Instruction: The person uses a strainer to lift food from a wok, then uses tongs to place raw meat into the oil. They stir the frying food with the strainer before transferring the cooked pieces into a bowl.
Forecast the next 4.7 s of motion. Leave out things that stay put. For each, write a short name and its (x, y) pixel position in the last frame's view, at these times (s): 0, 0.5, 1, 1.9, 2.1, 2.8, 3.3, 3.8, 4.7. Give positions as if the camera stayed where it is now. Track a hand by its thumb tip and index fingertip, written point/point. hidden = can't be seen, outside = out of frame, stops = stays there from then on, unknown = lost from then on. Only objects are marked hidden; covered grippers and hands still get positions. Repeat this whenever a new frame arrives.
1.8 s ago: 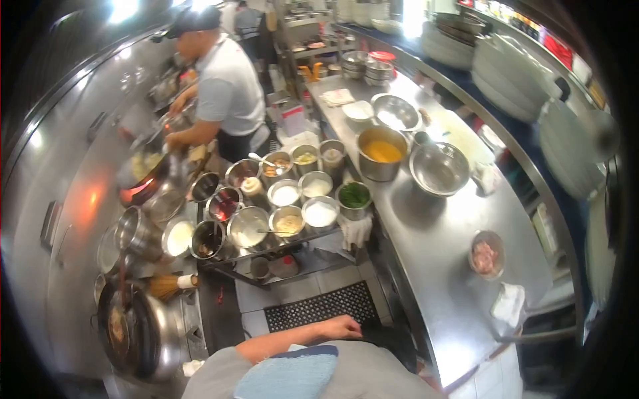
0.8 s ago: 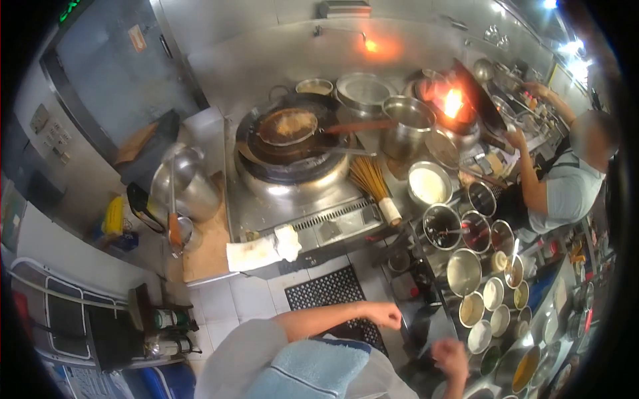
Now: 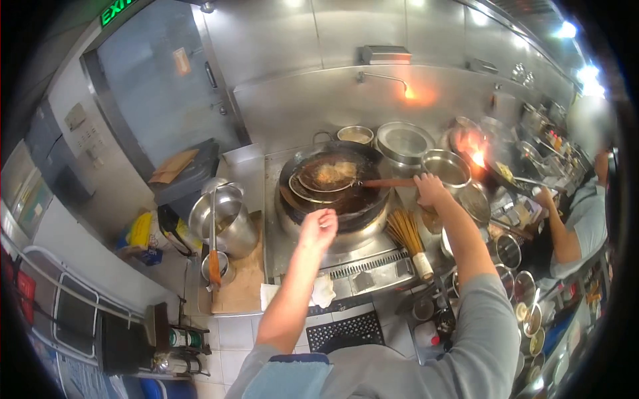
wooden-handled spider strainer: (356, 183) (343, 191) (331, 202) (320, 207) (320, 207) (312, 204) (301, 204) (302, 203) (307, 193)
metal fine-mesh skimmer: (312, 192) (300, 176) (296, 158) (351, 145) (353, 146) (335, 158) (330, 167) (327, 179) (348, 164)
golden fried food: (334, 173) (340, 176) (333, 187) (322, 190) (322, 190) (320, 191) (310, 193) (313, 194) (321, 187)
left hand: (326, 208)/(325, 211) (310, 230)/(311, 224) (292, 241)/(286, 228) (345, 242)/(336, 223) (326, 238)/(313, 227) (326, 230)/(324, 230) (315, 240)/(313, 243) stops
right hand: (420, 192)/(417, 178) (380, 215)/(384, 217) (340, 215)/(336, 214) (323, 201)/(326, 206) (347, 191)/(350, 194) (354, 212)/(355, 215) (352, 234)/(353, 233) (358, 226)/(360, 222) (356, 226)/(358, 225)

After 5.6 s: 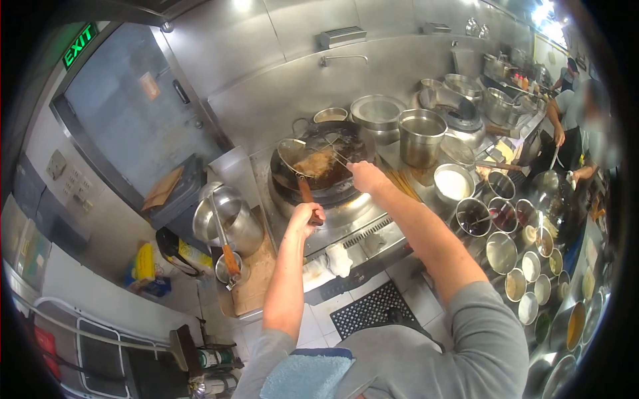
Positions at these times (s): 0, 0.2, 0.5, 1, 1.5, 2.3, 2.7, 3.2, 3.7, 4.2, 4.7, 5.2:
wooden-handled spider strainer: (301, 175) (294, 175) (285, 172) (299, 172) (283, 172) (296, 167) (299, 172) (297, 176) (305, 176) (301, 174) (291, 176) (295, 179)
metal fine-mesh skimmer: (321, 148) (318, 152) (327, 145) (343, 130) (326, 125) (342, 123) (327, 131) (327, 141) (328, 131) (309, 129) (322, 155) (317, 150)
golden fried food: (315, 164) (318, 164) (324, 162) (324, 162) (324, 162) (327, 159) (332, 161) (327, 165) (337, 161) (326, 159) (312, 165) (314, 165)
left hand: (317, 204)/(317, 207) (312, 204)/(313, 206) (305, 210)/(306, 212) (312, 208)/(311, 210) (300, 217)/(300, 216) (308, 202)/(308, 204) (306, 204)/(307, 205) (300, 206)/(301, 206) (304, 201)/(308, 201) (301, 203)/(306, 202) (289, 203)/(297, 202) (300, 207)/(305, 206)
right hand: (358, 177)/(355, 171) (367, 174)/(365, 171) (373, 168)/(370, 160) (371, 168)/(371, 170) (371, 171)/(369, 170) (374, 166)/(371, 165) (382, 169)/(379, 164) (405, 173)/(396, 160) (393, 161)/(386, 151) (378, 161)/(370, 149) (413, 172)/(398, 156) (387, 164)/(375, 153)

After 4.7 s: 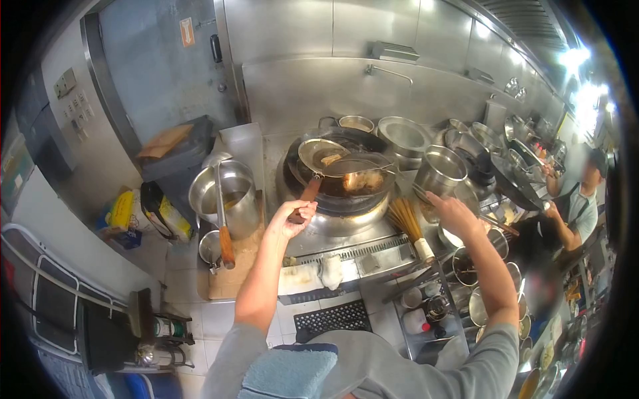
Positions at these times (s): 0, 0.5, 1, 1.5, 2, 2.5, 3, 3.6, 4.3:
wooden-handled spider strainer: (318, 176) (321, 179) (321, 177) (329, 174) (328, 184) (334, 184) (320, 177) (330, 187) (331, 189)
metal fine-mesh skimmer: (357, 166) (351, 158) (350, 164) (403, 142) (399, 143) (391, 138) (383, 136) (387, 143) (382, 138)
golden fried food: (349, 174) (352, 174) (358, 173) (372, 180) (372, 180) (372, 180) (372, 180) hidden hidden
left hand: (307, 203)/(314, 203) (318, 211)/(322, 211) (325, 211)/(325, 214) (321, 226)/(320, 206) (307, 242)/(318, 216) (327, 243)/(334, 215) (304, 235)/(312, 210) (317, 245)/(324, 220) (317, 259)/(319, 231)
right hand: (440, 212)/(431, 192) (415, 195)/(406, 181) (408, 196)/(403, 183) (416, 201)/(415, 197) (420, 205)/(420, 198) (424, 203)/(424, 192) (419, 206)/(419, 192) (420, 212)/(422, 200) (411, 181)/(412, 182)

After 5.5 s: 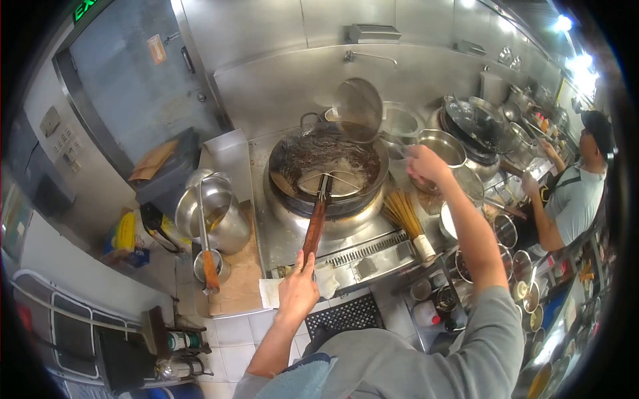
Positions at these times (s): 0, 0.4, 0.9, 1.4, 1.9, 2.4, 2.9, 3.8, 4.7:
metal fine-mesh skimmer: (357, 111) (349, 140) (313, 141) (340, 129) (344, 126) (266, 111) (264, 140) (446, 146) hidden
left hand: (310, 282)/(311, 254) (311, 284)/(311, 259) (314, 277)/(308, 259) (321, 279)/(315, 261) (356, 214)/(361, 213) (248, 160)/(246, 160) (246, 159)/(243, 158) (488, 191)/(487, 195) outside
right hand: (408, 162)/(407, 164) (392, 178)/(394, 181) (357, 176)/(359, 182) (375, 179)/(373, 183) (350, 206)/(346, 197) (379, 284)/(376, 272) (410, 367)/(410, 363) (450, 393)/(453, 395) outside

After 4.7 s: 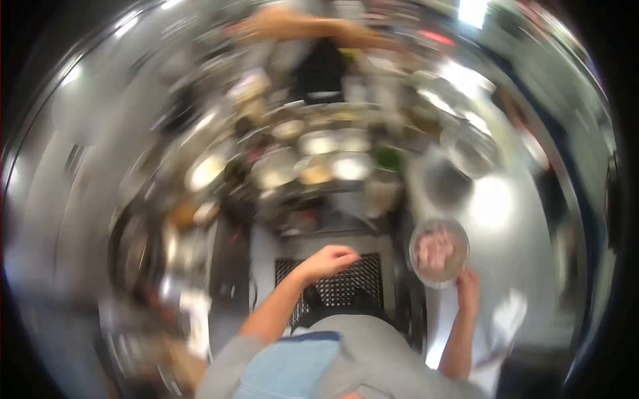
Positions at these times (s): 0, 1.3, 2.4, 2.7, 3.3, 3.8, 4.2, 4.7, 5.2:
steel bowl of raw meat: (438, 252) outside (195, 305) (181, 280) (150, 261) (138, 254) (147, 257) (144, 271) (142, 277)
metal tongs: hidden (177, 385) (183, 238) (165, 241) (139, 226) (121, 223) (117, 226) (91, 210) (137, 258)
raw meat piece: hidden hidden hidden hidden (140, 251) (121, 247) (116, 240) hidden hidden
left hand: (357, 258)/(359, 260) outside (213, 326)/(212, 318) (203, 297)/(198, 293) (166, 280)/(163, 273) (152, 269)/(150, 265) (166, 273)/(163, 270) (166, 287)/(162, 284) (161, 293)/(157, 288)
right hand: (458, 274)/(455, 270) (173, 378)/(178, 382) (204, 246)/(194, 235) (181, 231)/(176, 229) (140, 203)/(136, 204) (121, 203)/(117, 204) (118, 213)/(117, 213) (93, 206)/(93, 201) (138, 237)/(132, 238)

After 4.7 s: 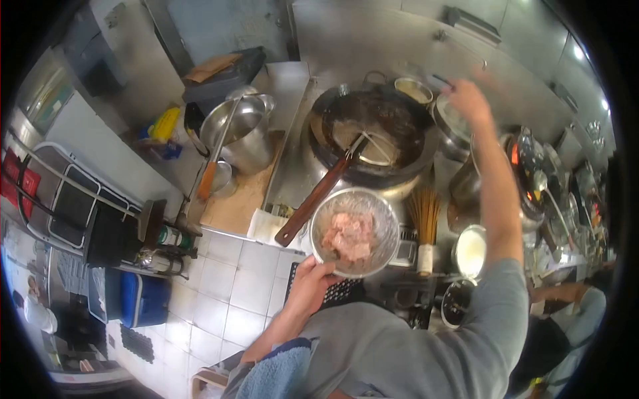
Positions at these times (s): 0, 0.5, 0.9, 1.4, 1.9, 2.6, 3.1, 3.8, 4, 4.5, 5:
steel bowl of raw meat: (354, 232) (349, 225) (351, 212) (335, 209) (326, 209) (324, 194) (283, 204) (313, 192) (314, 183) (305, 193) (307, 199)
metal tongs: (435, 80) (376, 223) (421, 148) (426, 128) (358, 197) (382, 90) (384, 61) (358, 157) (369, 151) (415, 135) (334, 182)
raw meat piece: hidden (351, 220) (382, 143) (409, 133) hidden hidden hidden hidden hidden hidden hidden
raw meat piece: hidden hidden hidden hidden (332, 195) (353, 99) hidden hidden hidden hidden hidden
raw meat piece: hidden hidden hidden hidden hidden hidden hidden (320, 164) (330, 163) (401, 139) hidden
left hand: (332, 263)/(337, 251) (323, 250)/(329, 239) (328, 236)/(335, 226) (311, 240)/(315, 233) (301, 237)/(301, 235) (298, 223)/(305, 212) (267, 239)/(269, 232) (294, 227)/(294, 225) (296, 216)/(301, 203) (282, 226)/(288, 207) (284, 230)/(289, 219)
right hand: (444, 87)/(448, 82) (410, 239)/(409, 222) (462, 163)/(460, 147) (439, 133)/(443, 132) (403, 211)/(404, 195) (410, 95)/(412, 93) (397, 74)/(402, 71) (401, 163)/(403, 155) (408, 151)/(409, 142) (427, 142)/(430, 137) (370, 194)/(372, 180)

